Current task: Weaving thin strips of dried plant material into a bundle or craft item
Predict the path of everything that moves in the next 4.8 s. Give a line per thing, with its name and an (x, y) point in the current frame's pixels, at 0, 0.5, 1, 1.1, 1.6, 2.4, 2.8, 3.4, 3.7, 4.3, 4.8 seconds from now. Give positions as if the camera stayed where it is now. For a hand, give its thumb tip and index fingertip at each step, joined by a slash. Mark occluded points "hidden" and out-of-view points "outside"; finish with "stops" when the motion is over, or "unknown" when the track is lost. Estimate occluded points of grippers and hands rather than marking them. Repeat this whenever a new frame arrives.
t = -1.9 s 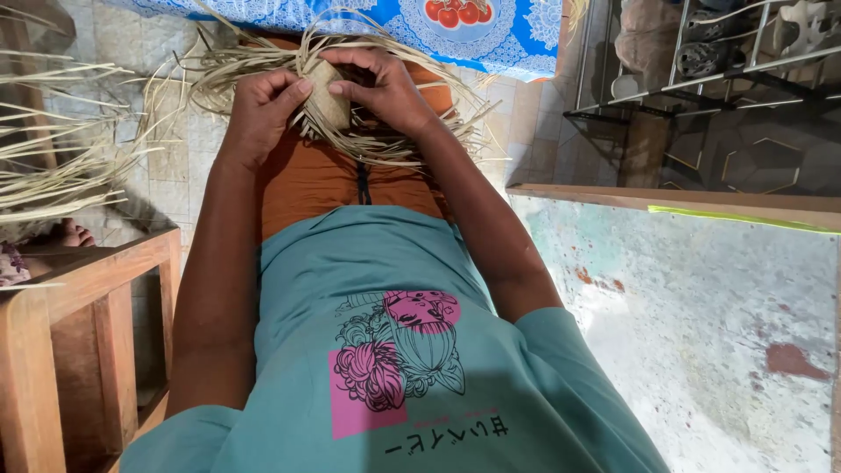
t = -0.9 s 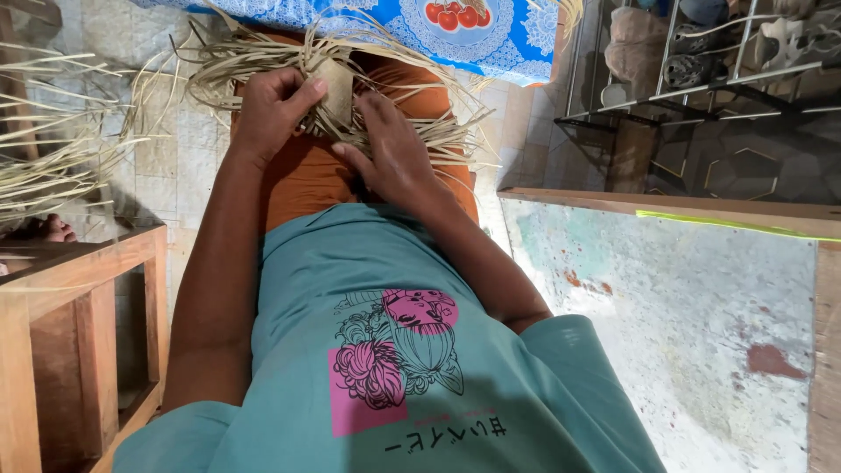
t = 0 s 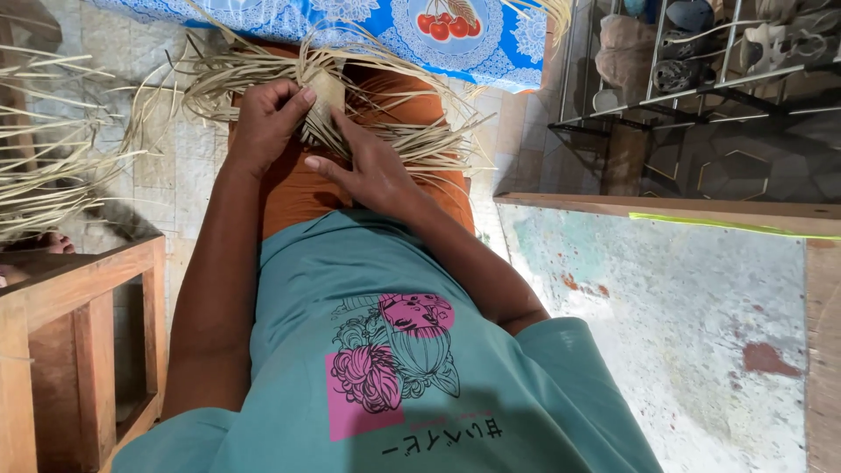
woven straw piece with loose strips: (323, 100) (321, 102) (323, 101) (326, 102) (325, 100) (328, 97) (322, 101) (339, 91) (339, 94) (326, 109) (320, 114)
left hand: (313, 91)/(296, 118) (315, 95)/(302, 120) (314, 95)/(299, 120) (314, 94)/(301, 120) (315, 92)/(296, 120) (314, 88)/(312, 117) (275, 78)/(295, 125) (292, 57)/(319, 97) (282, 48)/(317, 93) (280, 86)/(301, 127) (266, 104)/(293, 117)
right hand: (311, 161)/(331, 104) (314, 139)/(333, 79) (322, 159)/(338, 100) (332, 142)/(355, 89) (320, 161)/(338, 102) (326, 134)/(339, 105) (352, 116)/(344, 115) (369, 127)/(358, 122) (378, 139)/(363, 136) (362, 146)/(350, 139) (361, 185)/(364, 165)

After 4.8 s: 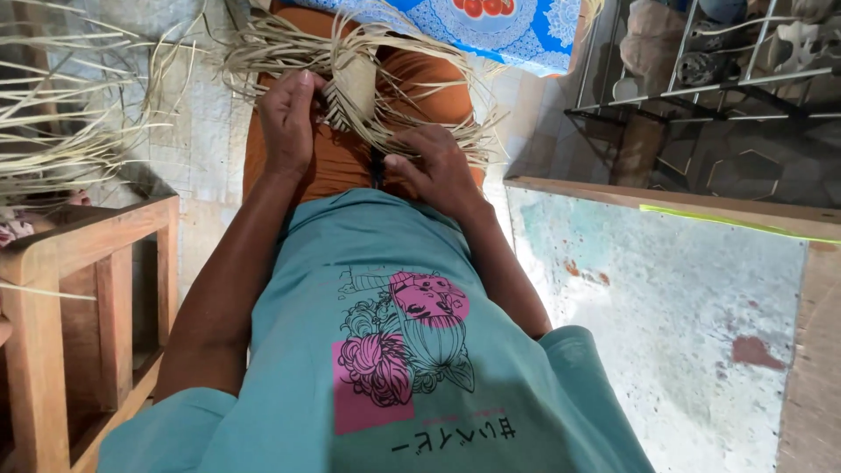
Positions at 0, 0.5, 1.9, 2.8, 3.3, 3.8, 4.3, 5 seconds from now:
woven straw piece with loose strips: (355, 87) (373, 89) (369, 102) (376, 93) (384, 85) (385, 89) (377, 90) (372, 93)
left hand: (304, 73)/(327, 88) (351, 80)/(337, 112) (363, 112)/(377, 128) (358, 100)/(359, 100) (367, 101)/(372, 99) (373, 116)/(375, 119) (365, 107)/(368, 110) (364, 107)/(366, 117)
right hand: (389, 160)/(392, 140) (374, 129)/(399, 149) (347, 97)/(368, 119) (366, 65)/(415, 68) (441, 22)/(428, 34) unknown

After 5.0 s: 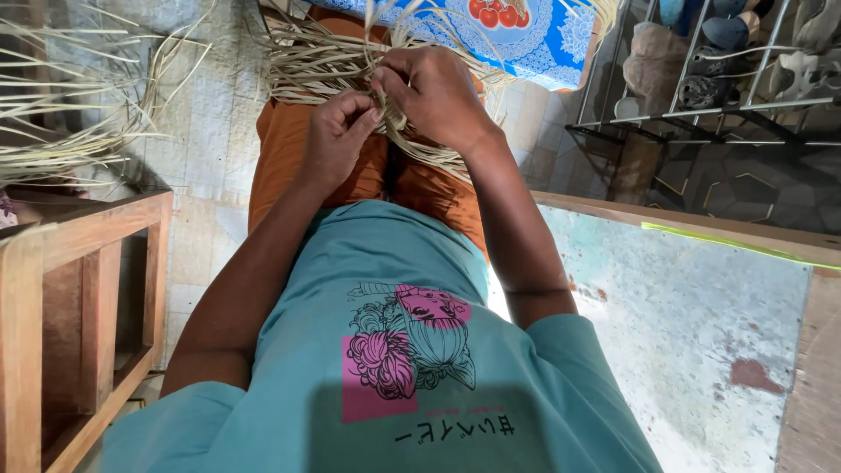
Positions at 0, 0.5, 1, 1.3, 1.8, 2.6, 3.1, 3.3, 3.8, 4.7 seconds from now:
right hand: (377, 67)/(391, 99) (359, 77)/(345, 68) (379, 87)/(370, 80) (382, 95)/(374, 95) (379, 106)/(396, 121) (608, 48)/(580, 86) (389, 186)/(394, 191) (385, 101)/(388, 65) (395, 64)/(401, 71) (376, 105)/(376, 104)

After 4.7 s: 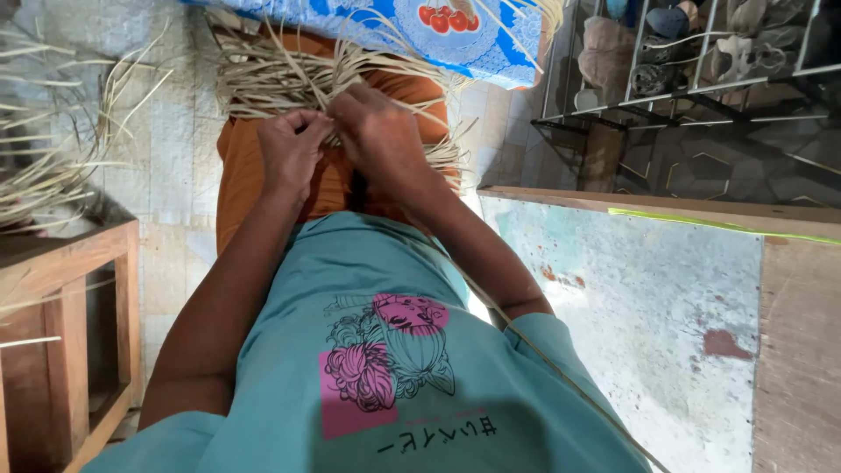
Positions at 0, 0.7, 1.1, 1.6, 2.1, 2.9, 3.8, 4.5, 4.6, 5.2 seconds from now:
left hand: (332, 118)/(329, 133) (334, 118)/(319, 128) (336, 115)/(326, 117) (316, 117)/(327, 122) (345, 106)/(337, 121) (330, 106)/(338, 104) (327, 118)/(313, 156) (289, 137)/(294, 142) (297, 177)/(310, 211) (329, 119)/(326, 121)
right hand: (335, 118)/(334, 117) (343, 120)/(332, 115) (338, 117)/(328, 109) (291, 134)/(301, 130) (246, 211)/(226, 217) (338, 95)/(328, 106) (317, 132)/(329, 125) (350, 105)/(340, 113) (344, 105)/(337, 112) (353, 112)/(350, 116)

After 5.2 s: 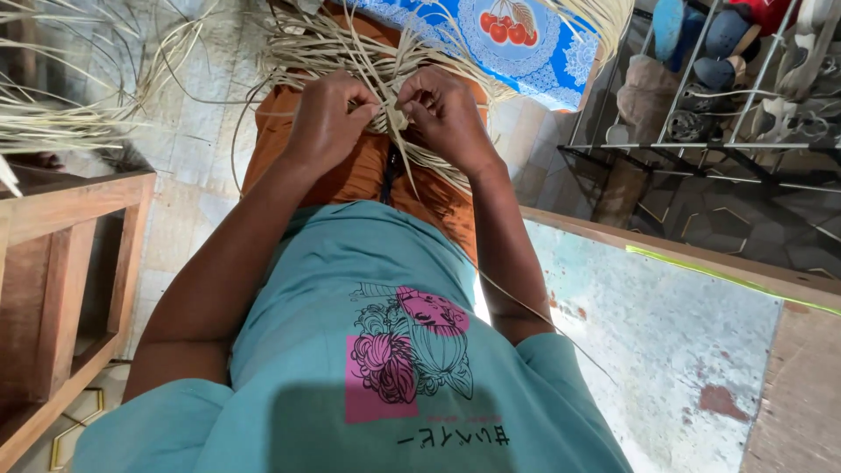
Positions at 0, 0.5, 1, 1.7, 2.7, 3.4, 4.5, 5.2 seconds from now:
left hand: (378, 105)/(374, 107) (379, 115)/(373, 119) (384, 109)/(381, 120) (386, 118)/(385, 126) (384, 109)/(380, 120) (384, 111)/(385, 117) (383, 104)/(384, 112) (382, 107)/(380, 111)
right hand: (406, 102)/(402, 106) (412, 104)/(407, 108) (411, 122)/(393, 98) (378, 101)/(383, 103) (385, 103)/(385, 115) (369, 60)/(374, 66) (393, 133)/(397, 134) (485, 130)/(481, 146)

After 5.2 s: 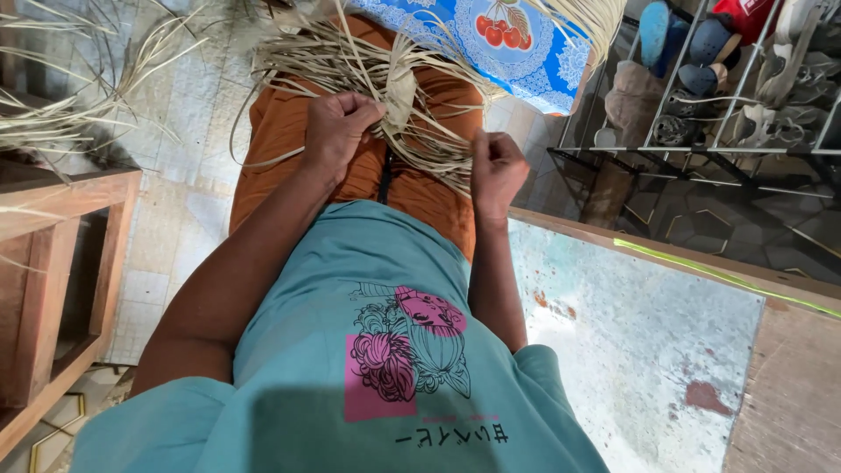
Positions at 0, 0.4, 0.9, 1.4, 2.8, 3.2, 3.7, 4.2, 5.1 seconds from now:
left hand: (381, 109)/(379, 113) (384, 108)/(381, 114) (384, 108)/(383, 118) (384, 109)/(375, 107) (385, 100)/(375, 112) (380, 104)/(378, 119) (377, 137)/(372, 146) (374, 112)/(373, 123) (374, 130)/(372, 133)
right hand: (482, 134)/(478, 149) (491, 138)/(546, 123) (407, 130)/(399, 123) (390, 119)/(389, 106) (266, 192)/(274, 189) (272, 218)/(262, 222) (395, 94)/(381, 93) (392, 107)/(387, 107) (386, 126)/(393, 130)

